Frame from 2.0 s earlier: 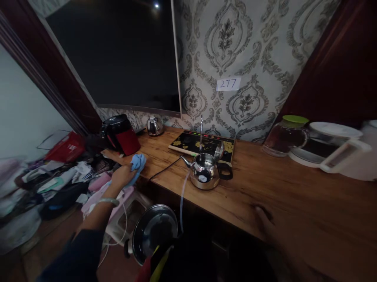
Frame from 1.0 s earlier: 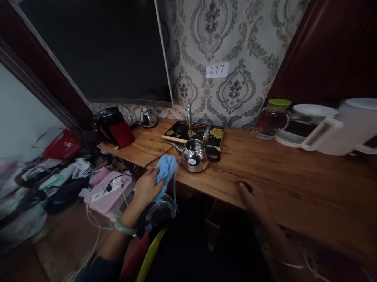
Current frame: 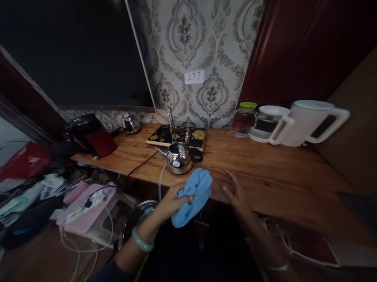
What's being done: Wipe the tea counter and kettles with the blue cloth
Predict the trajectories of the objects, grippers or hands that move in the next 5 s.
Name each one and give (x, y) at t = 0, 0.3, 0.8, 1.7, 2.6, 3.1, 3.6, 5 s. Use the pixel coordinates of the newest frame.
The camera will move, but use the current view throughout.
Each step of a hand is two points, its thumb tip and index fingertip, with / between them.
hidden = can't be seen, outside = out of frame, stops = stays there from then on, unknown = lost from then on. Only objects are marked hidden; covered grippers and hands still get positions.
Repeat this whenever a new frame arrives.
blue cleaning cloth: (194, 196) (223, 184) (212, 181) (225, 149) (215, 165) (208, 177) (277, 168) (212, 156)
left hand: (194, 197)/(197, 189) (217, 186)/(223, 181) (189, 178)/(189, 186) (194, 177)/(196, 181) (195, 178)/(195, 180) (195, 174)/(196, 172) (196, 174)/(194, 175) (196, 178)/(196, 178)
right hand: (221, 185)/(223, 171) (225, 186)/(230, 167) (212, 178)/(207, 168) (223, 149)/(222, 141) unknown

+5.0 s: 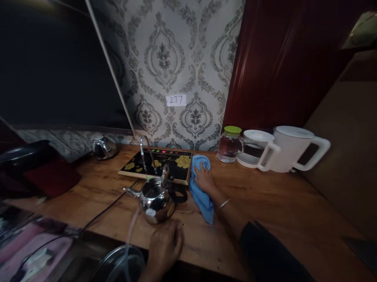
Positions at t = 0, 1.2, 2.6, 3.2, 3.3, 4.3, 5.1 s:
blue cleaning cloth: (201, 188) (203, 254) (160, 244) (146, 236) (136, 262) hidden (94, 221)
left hand: (180, 228)/(180, 228) (162, 261)/(166, 264) (135, 279)/(139, 243) (115, 273)/(122, 238) (115, 281)/(127, 244) unknown
right hand: (196, 177)/(194, 167) (207, 233)/(191, 230) (168, 257)/(150, 247) (151, 246)/(134, 231) (144, 275)/(124, 258) (210, 223)/(206, 208) (215, 223)/(210, 214)

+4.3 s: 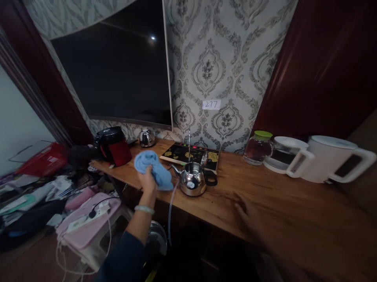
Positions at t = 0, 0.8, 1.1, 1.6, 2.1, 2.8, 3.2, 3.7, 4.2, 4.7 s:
blue cleaning cloth: hidden (152, 181) (151, 172) (151, 173) (159, 178) (157, 181) (166, 181) stops
right hand: (236, 203)/(232, 193) (240, 206)/(235, 200) (240, 206)/(235, 201) (240, 206)/(235, 201) stops

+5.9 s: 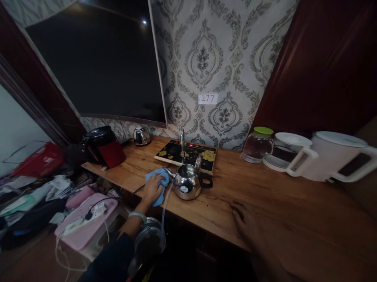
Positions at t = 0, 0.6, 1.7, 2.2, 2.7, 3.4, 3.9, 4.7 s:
left hand: (160, 185)/(165, 180) (160, 185)/(166, 180) (168, 177)/(168, 176) (169, 172)/(169, 175) (169, 171)/(170, 173) (165, 182)/(164, 177) stops

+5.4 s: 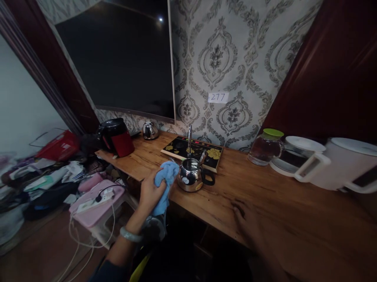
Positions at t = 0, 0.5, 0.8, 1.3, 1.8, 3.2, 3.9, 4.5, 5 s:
blue cleaning cloth: (165, 183) (189, 189) (196, 206) (176, 194) (172, 185) (197, 210) (202, 197) (196, 196) (200, 194)
left hand: (162, 180)/(163, 168) (195, 197)/(202, 184) (197, 205)/(206, 194) (175, 190)/(181, 178) (173, 182)/(178, 173) (199, 197)/(200, 187) (183, 178)/(179, 169) stops
right hand: (236, 206)/(230, 203) (235, 207)/(230, 203) (235, 206)/(230, 203) (235, 206)/(230, 203) (235, 206)/(230, 203) (200, 210)/(207, 182) (206, 200)/(194, 180) (198, 197)/(189, 181) (202, 193)/(198, 176)

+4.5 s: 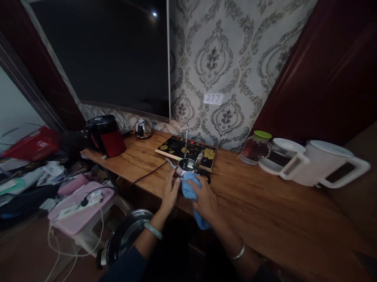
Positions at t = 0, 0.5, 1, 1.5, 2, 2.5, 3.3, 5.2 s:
blue cleaning cloth: (194, 195) (197, 193) (187, 187) (198, 213) (168, 202) (163, 202) (245, 204) hidden
left hand: (178, 178)/(176, 169) (178, 178)/(176, 169) (173, 177)/(176, 170) (183, 199)/(177, 180) (168, 184)/(167, 174) (172, 192)/(177, 187) (187, 189)/(177, 172) (191, 177)/(178, 161)
right hand: (195, 197)/(186, 180) (199, 193)/(195, 175) (190, 193)/(178, 178) (198, 209)/(193, 189) (187, 204)/(185, 186) (202, 211)/(199, 200) (242, 194)/(239, 180) unknown

